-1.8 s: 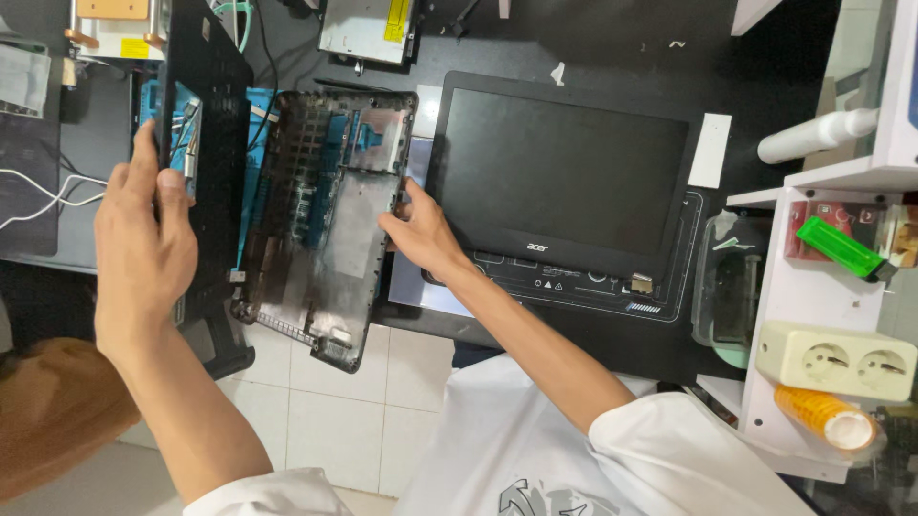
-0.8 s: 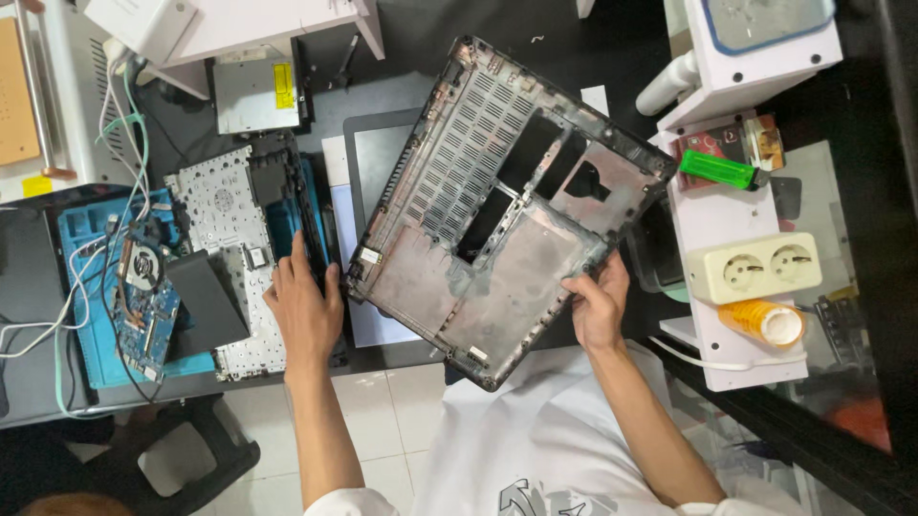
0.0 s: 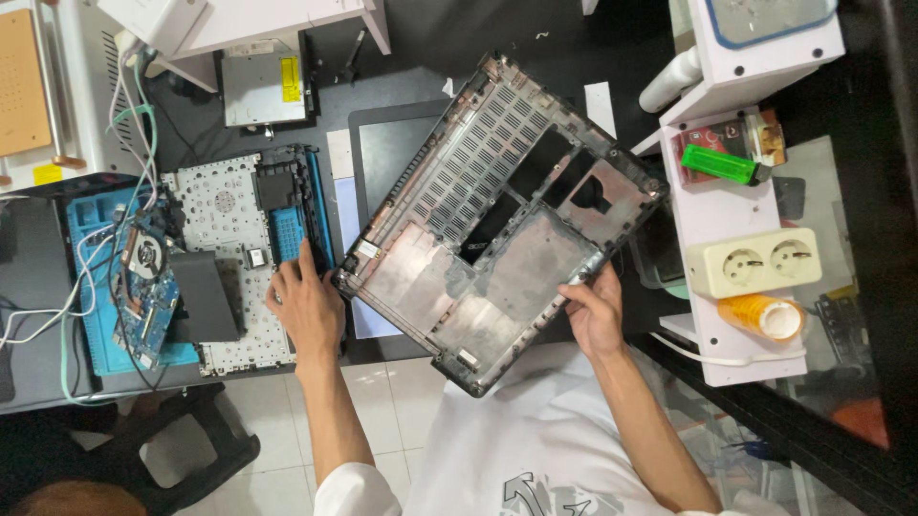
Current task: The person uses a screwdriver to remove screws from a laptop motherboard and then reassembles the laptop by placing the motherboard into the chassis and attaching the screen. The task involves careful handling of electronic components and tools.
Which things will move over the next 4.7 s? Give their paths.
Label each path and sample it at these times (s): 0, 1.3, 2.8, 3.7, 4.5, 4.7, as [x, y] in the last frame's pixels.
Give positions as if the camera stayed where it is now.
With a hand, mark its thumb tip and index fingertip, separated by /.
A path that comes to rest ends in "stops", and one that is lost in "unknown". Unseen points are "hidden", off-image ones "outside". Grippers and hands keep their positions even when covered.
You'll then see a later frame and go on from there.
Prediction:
laptop bottom chassis shell: [498, 222] [264, 282] [501, 244] stops
black Acer laptop screen: [387, 151] [387, 151] [707, 88] [706, 100] [667, 91] [636, 90]
left hand: [326, 277]/[302, 240] [218, 393]/[235, 381] [393, 245]/[393, 239] [361, 244]/[351, 236] [352, 217]/[350, 207] [379, 198]/[378, 192]
right hand: [564, 287]/[574, 246] [551, 198]/[620, 136] [831, 210]/outside [814, 213]/[873, 187] [811, 180]/[863, 159] [762, 179]/[780, 170]

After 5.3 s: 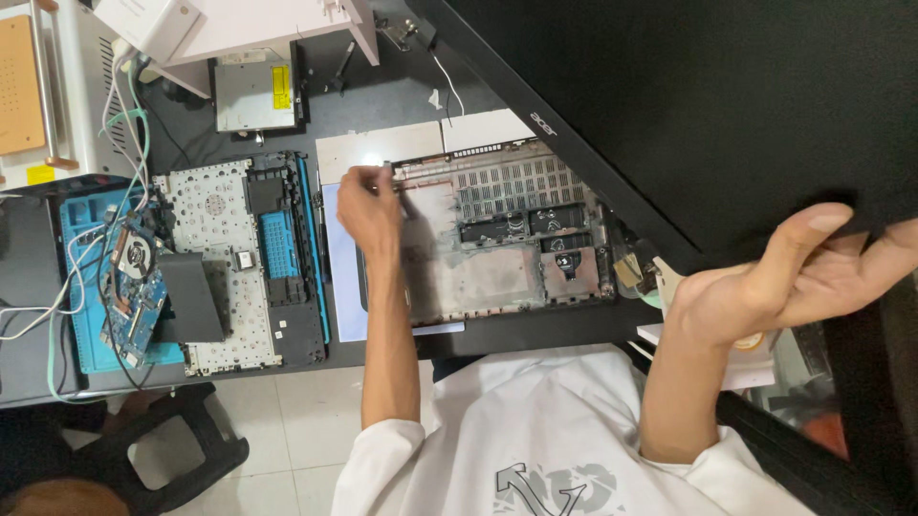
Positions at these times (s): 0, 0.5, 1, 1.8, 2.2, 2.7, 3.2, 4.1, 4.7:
laptop bottom chassis shell: [499, 234] [493, 226] [493, 226] [493, 226] [493, 226] [497, 225] [495, 224] [460, 223] [460, 223]
black Acer laptop screen: [703, 93] [593, 82] [435, 83] [475, 92] [473, 94] [460, 90] [431, 86] [385, 92] [419, 84]
left hand: [386, 172]/[382, 179] [262, 136]/[258, 102] [278, 130]/[264, 124] [321, 131]/[306, 129] [320, 129]/[311, 132] [330, 125]/[317, 119] [272, 133]/[250, 122] [230, 141]/[214, 133] [275, 100]/[265, 95]
right hand: [826, 217]/outside [722, 155]/[752, 144] [618, 69]/[638, 51] [631, 59]/[660, 15] [622, 83]/[684, 26] [540, 219]/[556, 180] [593, 208]/[614, 168] [565, 188]/[573, 167] [562, 115]/[603, 73]

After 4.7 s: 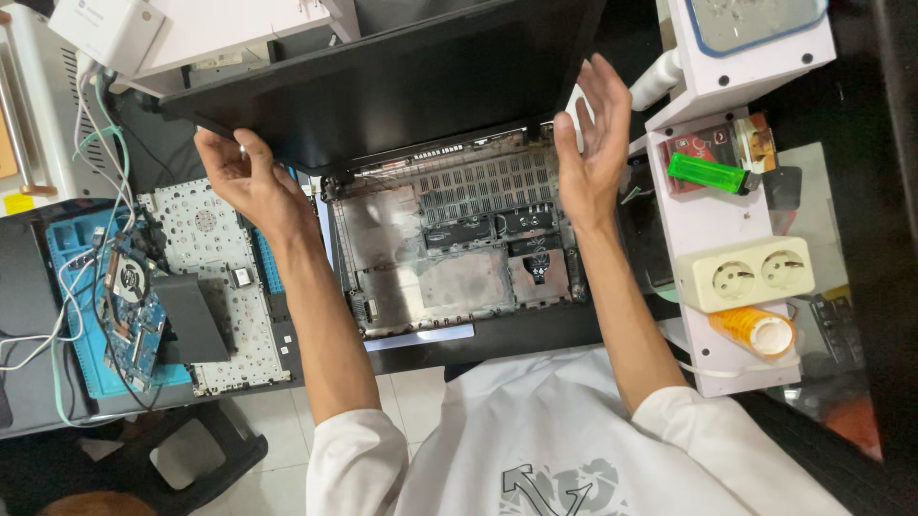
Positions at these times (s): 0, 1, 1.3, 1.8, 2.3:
black Acer laptop screen: [402, 86] [413, 99] [409, 108] [422, 108] [424, 111]
left hand: [243, 124]/[232, 120] [255, 148]/[237, 134] [251, 155]/[235, 147] [326, 119]/[275, 107] [322, 133]/[278, 127]
right hand: [558, 116]/[600, 65] [551, 77]/[572, 40] [533, 81]/[563, 40] [536, 77]/[569, 29] [531, 82]/[567, 52]

